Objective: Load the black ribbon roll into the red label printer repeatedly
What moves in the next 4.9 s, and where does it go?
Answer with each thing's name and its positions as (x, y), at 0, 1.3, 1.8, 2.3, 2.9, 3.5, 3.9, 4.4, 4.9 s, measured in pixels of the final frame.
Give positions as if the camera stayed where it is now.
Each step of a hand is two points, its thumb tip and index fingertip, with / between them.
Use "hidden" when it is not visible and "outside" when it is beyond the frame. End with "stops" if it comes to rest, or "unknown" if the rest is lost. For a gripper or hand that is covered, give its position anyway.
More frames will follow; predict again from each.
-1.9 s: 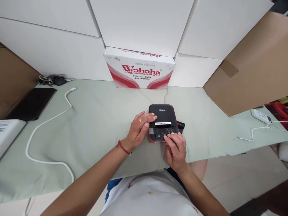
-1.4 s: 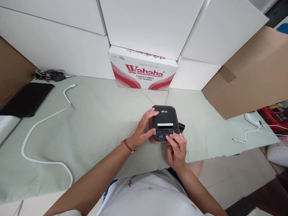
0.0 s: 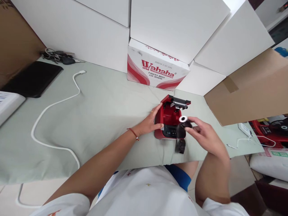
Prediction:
red and black label printer: (168, 122) (169, 123) (169, 122) (170, 123) (177, 127) (175, 127) (174, 125) (171, 125) (170, 124)
black ribbon roll: (185, 122) (195, 138) (195, 138) (195, 138) (195, 138) (195, 138) (195, 138) (195, 138) hidden
black ribbon roll: (180, 143) (182, 120) (168, 113) (169, 119) (169, 119) (169, 119) (169, 119) (169, 119) (166, 117)
left hand: (164, 126)/(162, 103) (161, 114)/(161, 105) (161, 113)/(162, 106) (161, 113)/(161, 106) (166, 105)/(170, 105) (164, 128)/(165, 126) (165, 127)/(159, 105) (164, 127)/(160, 108) (163, 127)/(160, 109)
right hand: (186, 127)/(184, 120) (182, 123)/(177, 116) (169, 116)/(165, 111) (173, 141)/(169, 132) (173, 143)/(171, 132) (172, 143)/(170, 133) (173, 143)/(170, 133) (181, 131)/(175, 125) (170, 120)/(167, 116)

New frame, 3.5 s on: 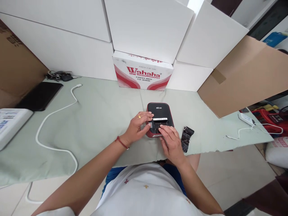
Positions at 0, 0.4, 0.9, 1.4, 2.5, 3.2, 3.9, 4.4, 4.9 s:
black ribbon roll: (189, 131) (189, 131) (189, 131) hidden (189, 129) (170, 115) (158, 117) stops
black ribbon roll: (157, 115) (157, 115) (157, 115) (157, 115) (178, 129) stops
left hand: (151, 123)/(153, 122) (153, 122)/(147, 104) (152, 123)/(149, 106) (152, 123)/(149, 107) (151, 122)/(150, 107) (152, 122)/(150, 107) (152, 122)/(151, 106) (145, 99)/(147, 95) (150, 117)/(157, 120)
right hand: (162, 137)/(157, 128) (162, 137)/(157, 127) (167, 124)/(162, 119) (161, 117)/(158, 114) (188, 131)/(186, 126) (167, 118)/(163, 113) (160, 130)/(155, 124) (166, 138)/(159, 131) (166, 139)/(160, 131)

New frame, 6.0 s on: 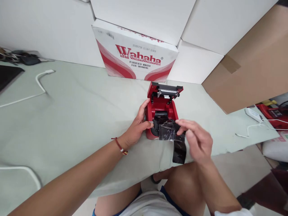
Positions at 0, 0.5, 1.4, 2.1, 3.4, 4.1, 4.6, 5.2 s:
black ribbon roll: (161, 115) (164, 114) (205, 123) (195, 127) stops
black ribbon roll: (180, 137) (180, 137) (180, 137) (187, 141) (160, 113) stops
left hand: (154, 123)/(151, 99) (154, 124)/(153, 99) (154, 122)/(153, 99) (155, 122)/(153, 100) (153, 119)/(149, 98) (150, 122)/(157, 120) (153, 123)/(155, 110) (154, 124)/(148, 96)
right hand: (184, 130)/(175, 125) (168, 116)/(165, 112) (205, 127)/(201, 122) (191, 142)/(185, 138) (170, 141)/(163, 130) (171, 143)/(165, 130) (171, 142)/(166, 131) (184, 125)/(174, 122)

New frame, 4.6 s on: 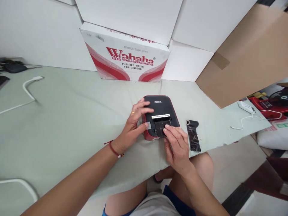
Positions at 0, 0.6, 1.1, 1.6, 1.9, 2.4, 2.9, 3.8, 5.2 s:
black ribbon roll: (193, 124) (193, 124) (193, 124) (193, 124) (193, 124) (194, 126) (168, 112) (157, 109) hidden
black ribbon roll: (156, 112) (156, 112) (157, 112) (194, 115) (179, 131) stops
left hand: (149, 122)/(151, 110) (151, 123)/(143, 96) (151, 123)/(146, 98) (150, 122)/(146, 98) (150, 122)/(146, 98) (150, 122)/(146, 99) (151, 122)/(145, 98) (151, 122)/(146, 99) (145, 123)/(152, 118)
right hand: (169, 140)/(163, 129) (180, 122)/(170, 119) (161, 114)/(159, 112) (191, 118)/(190, 116) (188, 121)/(187, 117) (196, 129)/(190, 124) (170, 115)/(162, 111) (161, 111)/(154, 105) (167, 142)/(159, 131)

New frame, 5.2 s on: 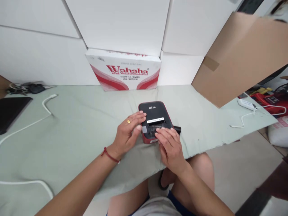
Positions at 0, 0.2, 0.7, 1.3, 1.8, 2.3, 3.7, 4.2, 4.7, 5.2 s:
black ribbon roll: hidden hidden (153, 118) (152, 119) (193, 122) (190, 128) stops
black ribbon roll: (177, 130) (177, 130) (177, 130) (177, 130) (177, 130) (178, 132) (153, 117) stops
left hand: (141, 128)/(148, 122) (145, 128)/(147, 122) (147, 126)/(138, 106) (147, 127)/(141, 107) (147, 126)/(142, 107) (147, 126)/(142, 107) (146, 126)/(140, 108) (138, 97)/(140, 92) (135, 125)/(146, 123) (143, 128)/(144, 119)
right hand: (163, 144)/(154, 134) (164, 144)/(153, 135) (162, 145)/(155, 137) (158, 118)/(155, 118) (193, 124)/(190, 121) (180, 135)/(174, 133) (160, 144)/(154, 136) (160, 144)/(154, 133) stops

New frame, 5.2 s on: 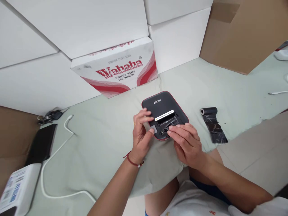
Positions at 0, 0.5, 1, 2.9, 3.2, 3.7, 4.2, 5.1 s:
black ribbon roll: (209, 111) (209, 111) (209, 111) (168, 109) (161, 113) (161, 110) (161, 110) hidden
black ribbon roll: (161, 111) (161, 111) (160, 112) (191, 112) stops
left hand: (153, 128)/(151, 118) (156, 126)/(141, 105) (156, 127)/(145, 106) (155, 127)/(145, 107) (155, 127)/(144, 106) (155, 126)/(145, 106) (132, 106)/(131, 95) (151, 128)/(154, 124)
right hand: (177, 139)/(166, 132) (182, 136)/(169, 134) (164, 109)/(162, 111) (170, 112)/(165, 109) (164, 109)/(161, 112) (170, 134)/(159, 133) (176, 140)/(162, 136) (176, 140)/(164, 136)

